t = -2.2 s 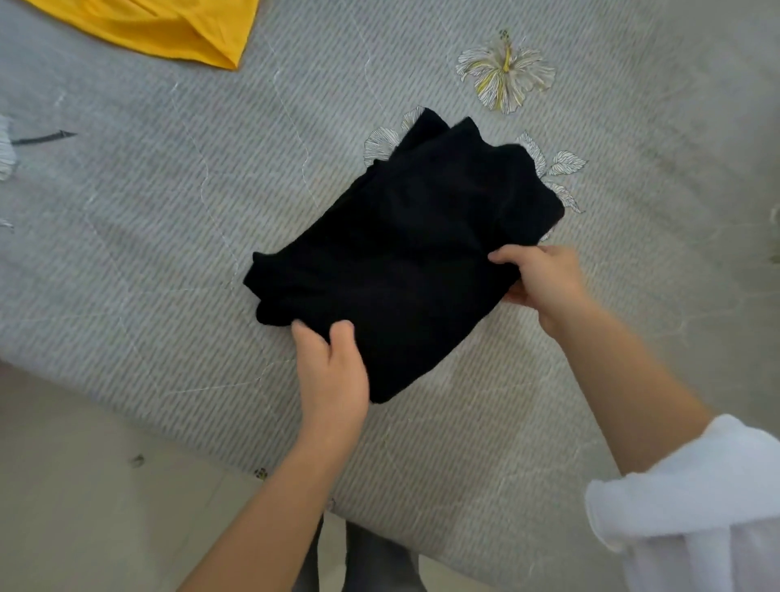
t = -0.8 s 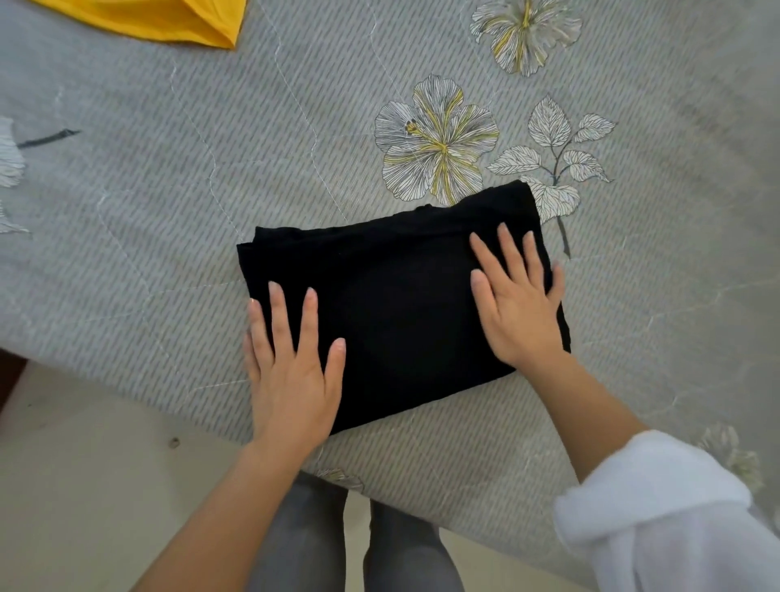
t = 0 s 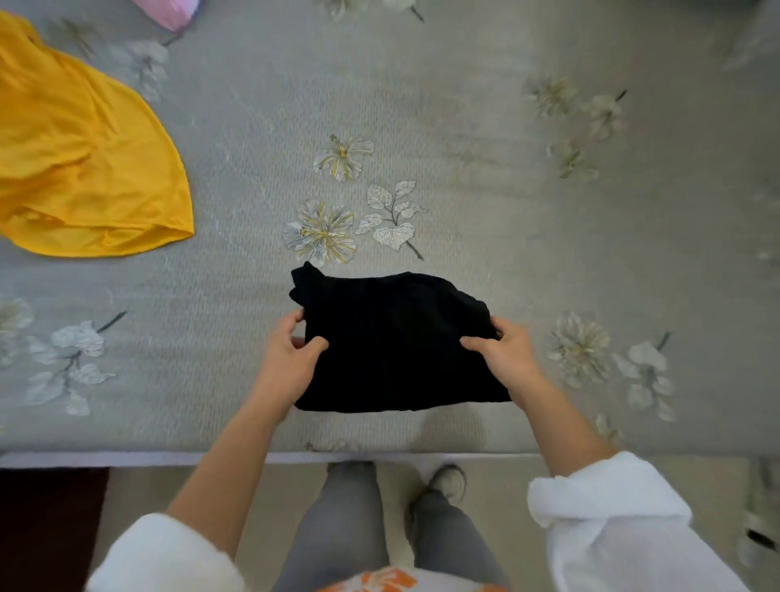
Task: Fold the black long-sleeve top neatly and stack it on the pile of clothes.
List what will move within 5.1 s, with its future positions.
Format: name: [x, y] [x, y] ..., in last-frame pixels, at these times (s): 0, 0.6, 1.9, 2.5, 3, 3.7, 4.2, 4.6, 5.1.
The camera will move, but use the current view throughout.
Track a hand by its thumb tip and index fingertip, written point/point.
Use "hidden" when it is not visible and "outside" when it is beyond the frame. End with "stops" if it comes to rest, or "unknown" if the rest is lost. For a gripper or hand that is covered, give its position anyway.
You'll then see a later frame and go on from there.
black long-sleeve top: [397, 343] outside outside outside outside outside outside outside outside
left hand: [324, 337]/[311, 309] [763, 473]/[778, 446] outside outside outside outside outside outside outside
right hand: [462, 339]/[465, 322] outside outside outside outside outside outside outside outside

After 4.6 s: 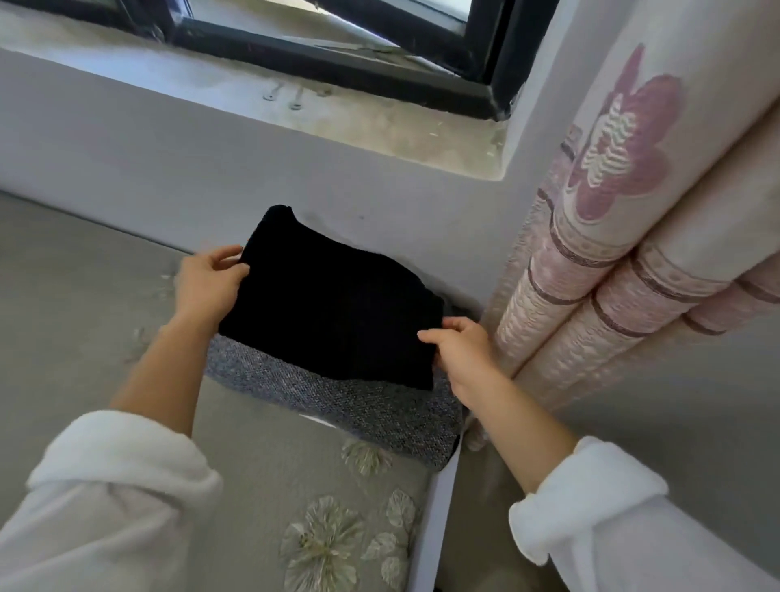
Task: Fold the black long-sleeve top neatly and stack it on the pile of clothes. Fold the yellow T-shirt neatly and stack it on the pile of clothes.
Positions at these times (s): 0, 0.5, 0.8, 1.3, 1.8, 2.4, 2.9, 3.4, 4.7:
black long-sleeve top: [331, 305] [334, 325] [338, 335] [338, 335] [338, 335] [338, 335] hidden hidden hidden
left hand: [248, 269]/[244, 250] [248, 318]/[240, 309] [268, 322]/[254, 299] [317, 341]/[295, 314] [331, 387]/[304, 360] outside unknown
right hand: [418, 334]/[427, 324] [395, 372]/[399, 367] [386, 364]/[405, 322] [365, 378]/[356, 332] [393, 408]/[396, 357] outside unknown

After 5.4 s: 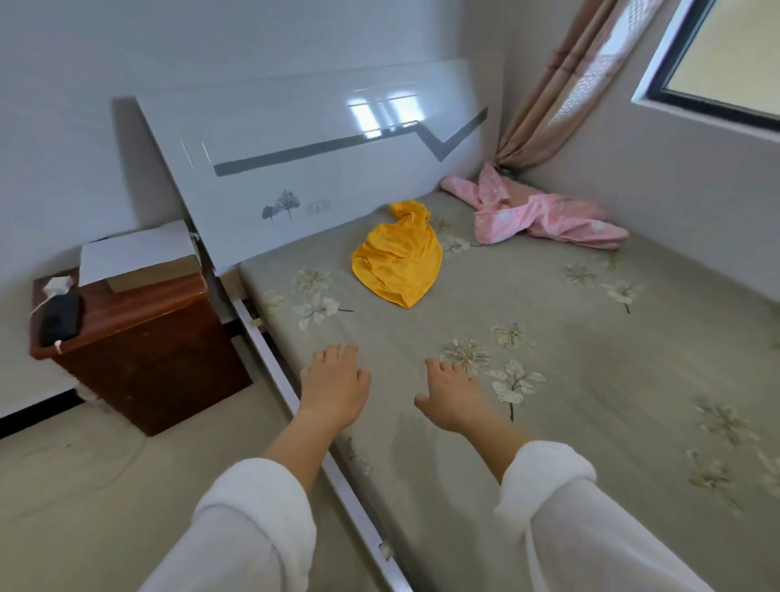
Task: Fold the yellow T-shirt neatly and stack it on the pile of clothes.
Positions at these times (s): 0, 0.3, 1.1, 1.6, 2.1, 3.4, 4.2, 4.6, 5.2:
yellow T-shirt: [400, 256] [400, 256] [400, 256] [396, 256] [396, 314] [397, 339] [479, 264] [518, 297] [540, 320]
left hand: [359, 365]/[353, 344] [345, 295]/[344, 284] [361, 261]/[363, 243] [368, 269]/[365, 267] [352, 315]/[353, 320] [405, 262]/[393, 258] [455, 136]/[462, 157] [542, 133]/[534, 156] [513, 151]/[514, 153]
right hand: [418, 391]/[429, 361] [392, 313]/[405, 301] [382, 291]/[398, 274] [400, 292]/[398, 290] [440, 371]/[436, 376] [422, 288]/[429, 303] [548, 203]/[543, 206] [647, 183]/[658, 231] outside

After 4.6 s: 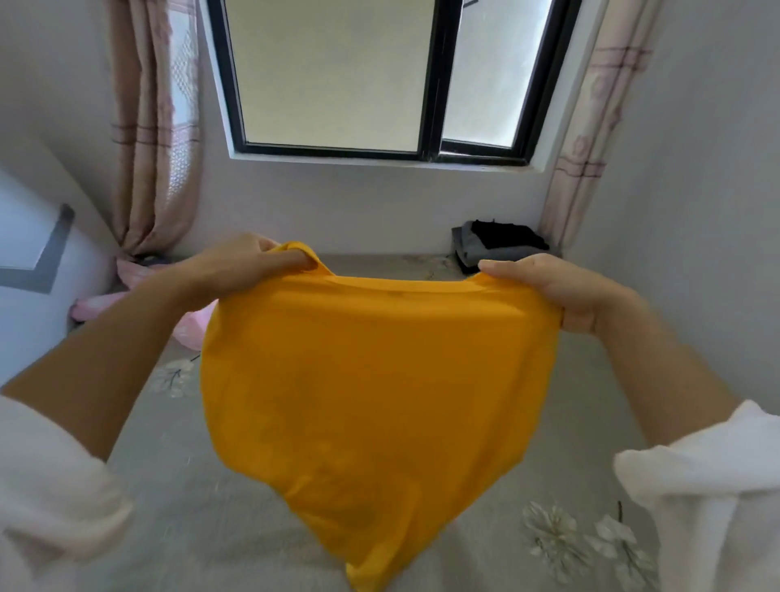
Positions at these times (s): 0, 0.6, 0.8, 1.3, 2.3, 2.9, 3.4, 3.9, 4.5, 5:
yellow T-shirt: [378, 403] [380, 392] [364, 361] [357, 271] [348, 454] [349, 461] [357, 465] [371, 467] [358, 467] [358, 467]
left hand: [314, 254]/[304, 274] [243, 268]/[239, 267] [278, 254]/[285, 262] [252, 242]/[250, 226] outside/[278, 572] [372, 567]/[362, 548] [423, 531]/[407, 502] [473, 557]/[461, 525] [478, 575]/[470, 562] [353, 554]/[351, 540]
right hand: [475, 272]/[473, 293] [503, 268]/[511, 280] [457, 248]/[448, 259] [471, 252]/[464, 226] [455, 563]/[456, 538] [472, 512]/[467, 509] [477, 467]/[486, 475] [501, 479]/[507, 474] [443, 487]/[437, 470] [389, 530]/[385, 497]

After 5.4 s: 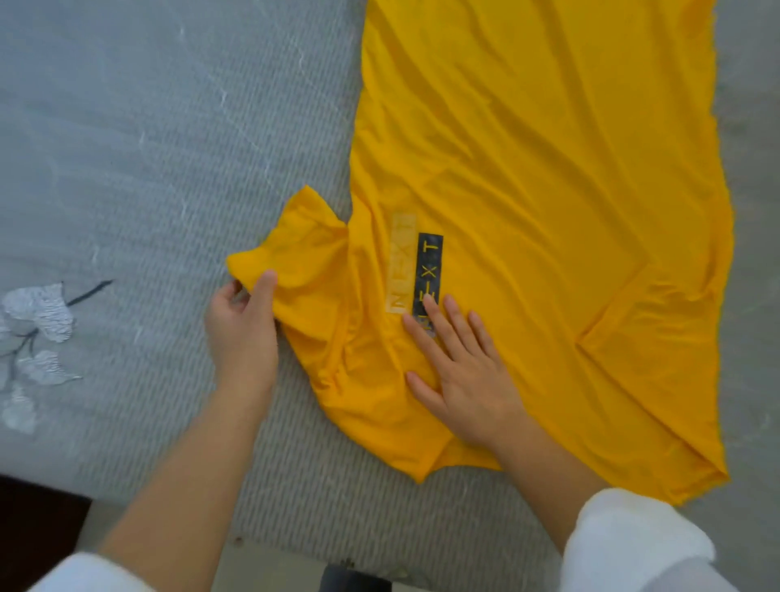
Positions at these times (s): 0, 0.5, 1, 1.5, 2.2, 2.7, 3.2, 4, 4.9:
yellow T-shirt: [530, 226] [521, 219] [522, 236] [522, 236] [557, 333] [573, 389] [510, 280] [539, 273] [501, 314]
left hand: [274, 276]/[270, 280] [253, 269]/[244, 268] [403, 371]/[400, 299] [384, 473]/[433, 406] [427, 490]/[421, 527] [430, 434]/[414, 460] [409, 112]/[389, 82] [354, 373]/[319, 361] [742, 516]/[700, 429]
right hand: [409, 369]/[410, 313] [409, 369]/[411, 313] [468, 380]/[493, 322] [617, 526]/[604, 444] [693, 518]/[653, 513] [740, 504]/[754, 502] [715, 143]/[735, 118] [714, 385]/[719, 373] [693, 259]/[728, 256]

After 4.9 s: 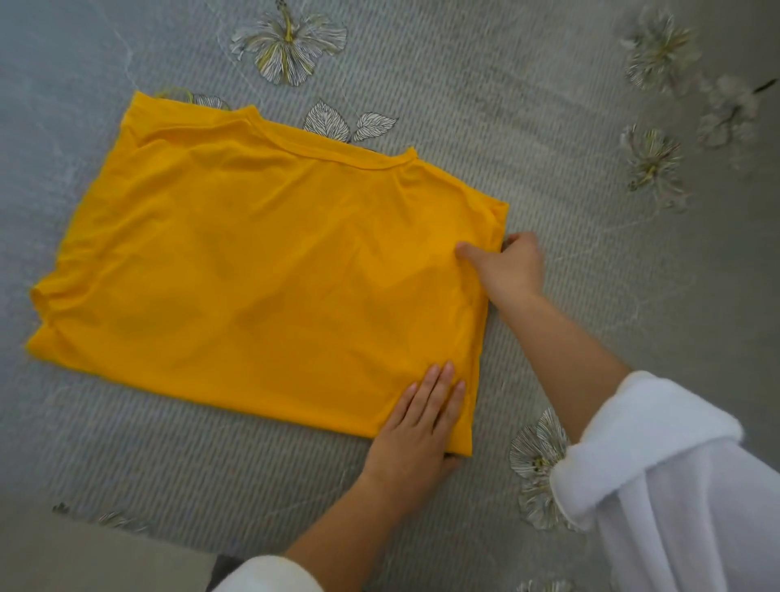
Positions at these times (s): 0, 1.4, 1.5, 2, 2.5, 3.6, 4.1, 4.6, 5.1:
yellow T-shirt: [280, 275] [203, 255] [194, 257] [235, 342] [236, 329] outside hidden hidden hidden
left hand: [465, 472]/[455, 396] [134, 344]/[134, 350] [95, 349]/[92, 356] [66, 308]/[35, 282] [39, 264]/[32, 225] outside unknown
right hand: [459, 238]/[500, 241] [313, 240]/[316, 255] [320, 282]/[325, 295] [287, 228]/[286, 193] [264, 216]/[265, 163] outside unknown

